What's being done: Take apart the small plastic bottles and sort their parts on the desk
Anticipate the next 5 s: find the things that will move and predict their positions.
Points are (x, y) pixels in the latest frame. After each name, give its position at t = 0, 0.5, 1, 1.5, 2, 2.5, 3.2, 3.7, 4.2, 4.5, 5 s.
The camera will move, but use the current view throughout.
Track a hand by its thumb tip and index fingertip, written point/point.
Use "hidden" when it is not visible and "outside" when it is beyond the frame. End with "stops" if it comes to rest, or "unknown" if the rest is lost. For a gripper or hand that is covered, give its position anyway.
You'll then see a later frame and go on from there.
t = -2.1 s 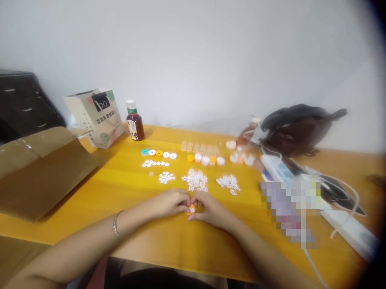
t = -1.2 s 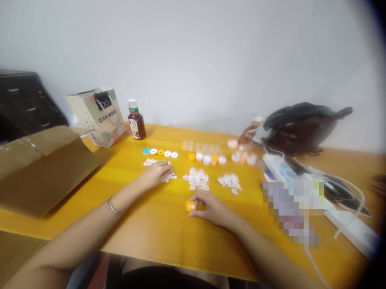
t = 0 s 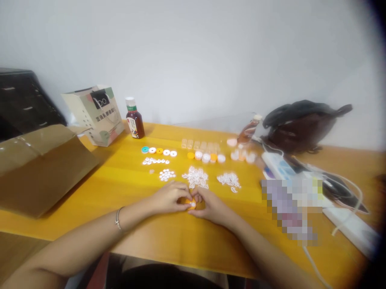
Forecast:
left hand: (190, 206)/(193, 203) (194, 205)/(193, 203) (194, 204)/(190, 203) (179, 182)/(178, 182) (165, 171)/(161, 174) (188, 201)/(187, 199) (186, 202)/(186, 201) (186, 200)/(187, 201) (186, 201)/(186, 201) (188, 202)/(189, 201) (177, 186)/(177, 186)

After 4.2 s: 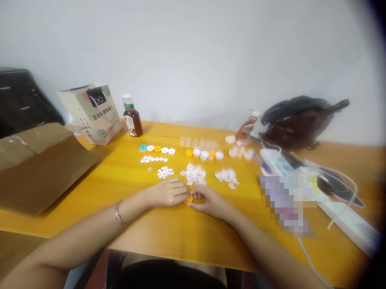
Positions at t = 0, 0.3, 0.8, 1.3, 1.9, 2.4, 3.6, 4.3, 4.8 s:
orange bottle cap: (189, 199) (189, 199) (187, 198) (187, 198) (189, 197) (194, 192) (188, 148) (166, 150) (165, 149)
left hand: (184, 197)/(184, 198) (186, 198)/(187, 197) (175, 183)/(175, 183) (147, 169)/(143, 169) (160, 160)/(156, 162) (188, 198)/(192, 198) (184, 150)/(184, 153) (166, 151)/(165, 152) (175, 157)/(176, 155)
right hand: (190, 204)/(191, 199) (190, 204)/(190, 199) (190, 204)/(189, 198) (190, 204)/(189, 199) (191, 203)/(192, 197) (193, 198)/(193, 192) (202, 181)/(206, 188) stops

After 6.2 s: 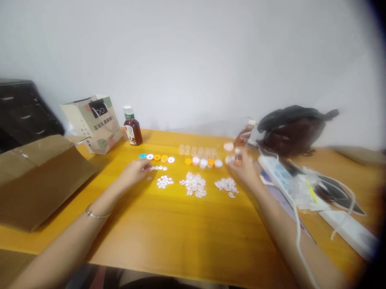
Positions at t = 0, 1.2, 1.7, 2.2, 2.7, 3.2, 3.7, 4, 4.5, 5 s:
left hand: (151, 169)/(151, 170) (163, 180)/(163, 175) (187, 222)/(184, 211) (187, 223)/(183, 213) (185, 220)/(181, 210) (184, 220)/(181, 210) (183, 222)/(184, 210) stops

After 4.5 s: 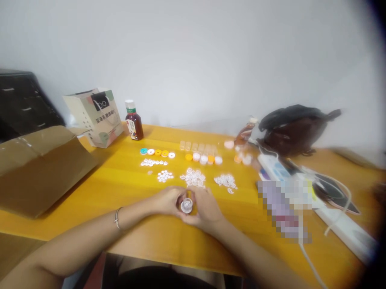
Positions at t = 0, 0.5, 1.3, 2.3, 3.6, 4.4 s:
small clear plastic bottle: (187, 205) (187, 204) (195, 201) (183, 187) (189, 146) (187, 146)
left hand: (183, 216)/(183, 203) (184, 215)/(185, 203) (184, 215)/(182, 205) (187, 194)/(186, 188) (191, 152)/(191, 146) (186, 147)/(188, 146)
right hand: (183, 211)/(186, 196) (184, 209)/(184, 200) (193, 204)/(190, 196) (199, 183)/(200, 186) (199, 189)/(197, 190) (198, 190)/(196, 190)

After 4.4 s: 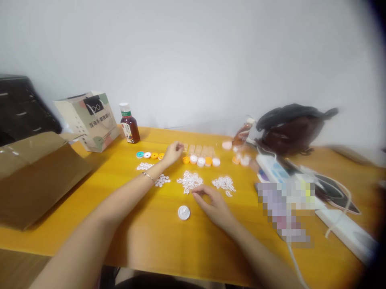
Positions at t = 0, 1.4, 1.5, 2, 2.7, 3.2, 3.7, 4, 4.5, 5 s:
white plastic inner stopper: hidden (183, 194) (182, 192) (184, 197) (185, 195) (187, 198) (190, 198) (188, 198) (179, 185) (180, 185)
left hand: (183, 150)/(184, 148) (183, 198)/(186, 190) (183, 197)/(184, 190) (188, 205)/(187, 195) (183, 200)/(188, 190) (183, 201)/(189, 197) (184, 201)/(189, 197) (184, 202)/(190, 196) (177, 190)/(182, 180) (178, 190)/(184, 179)
right hand: (195, 194)/(193, 194) (182, 216)/(185, 215) (181, 220)/(183, 214) (187, 198)/(183, 200) (190, 195)/(186, 192) (189, 198)/(184, 195) (191, 197)/(185, 196) (189, 193)/(188, 196) (200, 180)/(199, 178) (196, 180)/(196, 180)

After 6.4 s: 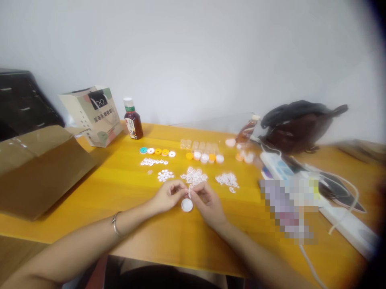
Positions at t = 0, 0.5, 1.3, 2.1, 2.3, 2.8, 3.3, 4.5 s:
white plastic inner stopper: (189, 192) (186, 190) (175, 172) (181, 179) (183, 183) (188, 188) hidden hidden
left hand: (191, 190)/(187, 195) (189, 188)/(186, 193) (177, 173)/(176, 178) (182, 179)/(181, 184) (184, 183)/(181, 188) (186, 188)/(184, 192) (189, 207)/(192, 196) (187, 213)/(189, 203)
right hand: (192, 192)/(194, 195) (194, 187)/(195, 191) (202, 178)/(205, 183) (194, 182)/(194, 174) (189, 192)/(189, 182) (194, 192)/(189, 190) (211, 179)/(210, 177) (232, 181)/(235, 185)

